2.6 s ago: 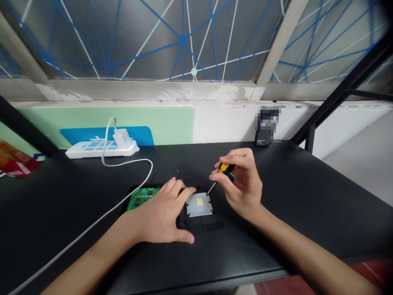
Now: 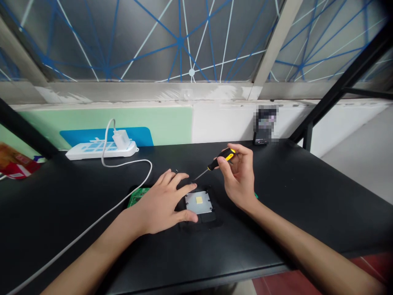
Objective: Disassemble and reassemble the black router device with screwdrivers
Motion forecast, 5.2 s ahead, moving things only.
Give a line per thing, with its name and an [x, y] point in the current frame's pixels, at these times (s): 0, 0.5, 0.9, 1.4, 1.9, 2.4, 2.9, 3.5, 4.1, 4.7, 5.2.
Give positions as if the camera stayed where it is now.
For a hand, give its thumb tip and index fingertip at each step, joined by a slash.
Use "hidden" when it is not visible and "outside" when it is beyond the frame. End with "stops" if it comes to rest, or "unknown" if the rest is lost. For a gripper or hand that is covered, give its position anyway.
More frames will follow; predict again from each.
left hand: [199, 219]/[196, 186] [197, 212]/[194, 186] [194, 207]/[192, 183] [193, 206]/[190, 181] [195, 204]/[195, 184] [193, 201]/[192, 181] [195, 203]/[197, 185] [193, 198]/[192, 181] [197, 204]/[197, 184] stops

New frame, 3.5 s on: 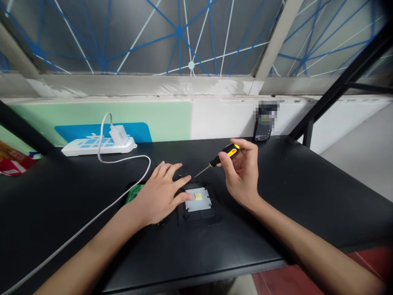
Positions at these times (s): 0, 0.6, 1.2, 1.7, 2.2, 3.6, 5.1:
black and yellow screwdriver: [220, 157] [219, 158] [220, 157] [222, 157] [224, 170] [225, 180] [223, 181]
left hand: [191, 194]/[190, 177] [196, 200]/[196, 180] [197, 202]/[195, 179] [196, 201]/[193, 179] [201, 224]/[192, 182] [195, 237]/[192, 185] [195, 235]/[193, 184]
right hand: [221, 155]/[230, 141] [220, 156]/[229, 142] [222, 155]/[232, 141] [223, 155]/[234, 141] [221, 160]/[225, 142] [218, 173]/[225, 163] [232, 173]/[226, 166]

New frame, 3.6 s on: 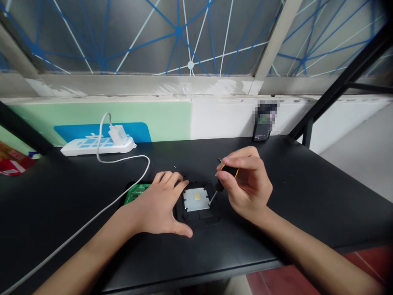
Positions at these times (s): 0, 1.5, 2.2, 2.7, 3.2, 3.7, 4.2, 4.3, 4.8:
right hand: [217, 172]/[223, 162] [231, 173]/[225, 166] [218, 172]/[229, 159] [237, 171]/[230, 165] [217, 175]/[228, 165] [232, 176]/[226, 163] [211, 176]/[224, 164] [215, 175]/[223, 161] [226, 178]/[224, 167]

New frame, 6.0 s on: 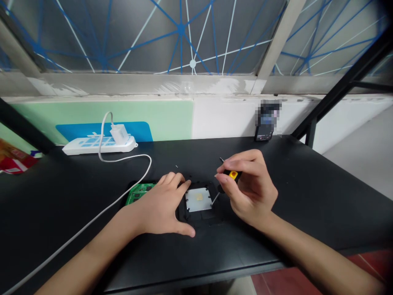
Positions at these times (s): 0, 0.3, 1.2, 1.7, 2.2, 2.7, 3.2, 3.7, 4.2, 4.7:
right hand: [219, 177]/[226, 166] [237, 175]/[231, 161] [218, 181]/[226, 170] [219, 182]/[229, 170] [227, 181]/[230, 168] [241, 175]/[233, 162] [216, 182]/[225, 166] [233, 183]/[229, 166] [235, 177]/[233, 161] [220, 178]/[226, 163]

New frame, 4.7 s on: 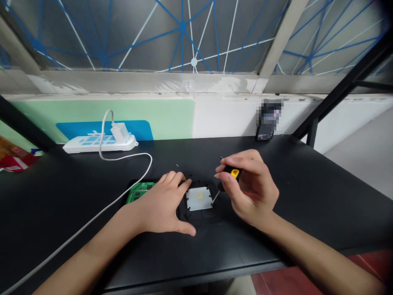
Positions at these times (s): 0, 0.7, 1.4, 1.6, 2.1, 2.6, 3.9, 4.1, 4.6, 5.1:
right hand: [221, 177]/[228, 161] [220, 177]/[227, 162] [218, 182]/[232, 172] [228, 178]/[234, 164] [216, 183]/[232, 171] [235, 183]/[236, 169] [216, 182]/[227, 163] [231, 178]/[232, 157] [215, 180]/[228, 160] [225, 179]/[230, 157]

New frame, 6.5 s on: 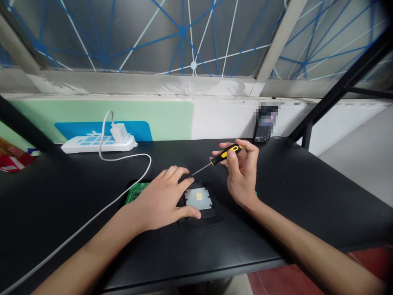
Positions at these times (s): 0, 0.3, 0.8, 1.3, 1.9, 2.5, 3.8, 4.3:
black and yellow screwdriver: [222, 157] [220, 157] [225, 157] [225, 163] [214, 171] [209, 173] [202, 183] [198, 179]
left hand: [203, 215]/[195, 181] [203, 214]/[197, 181] [200, 211]/[193, 180] [195, 239]/[192, 183] [200, 239]/[197, 189] [200, 240]/[196, 191] [198, 239]/[203, 187] [200, 237]/[205, 194]
right hand: [230, 153]/[235, 143] [229, 154]/[235, 144] [233, 152]/[238, 142] [229, 155]/[234, 143] [217, 168]/[223, 151] [214, 169]/[215, 152] [203, 181]/[194, 171] [184, 180]/[185, 170]

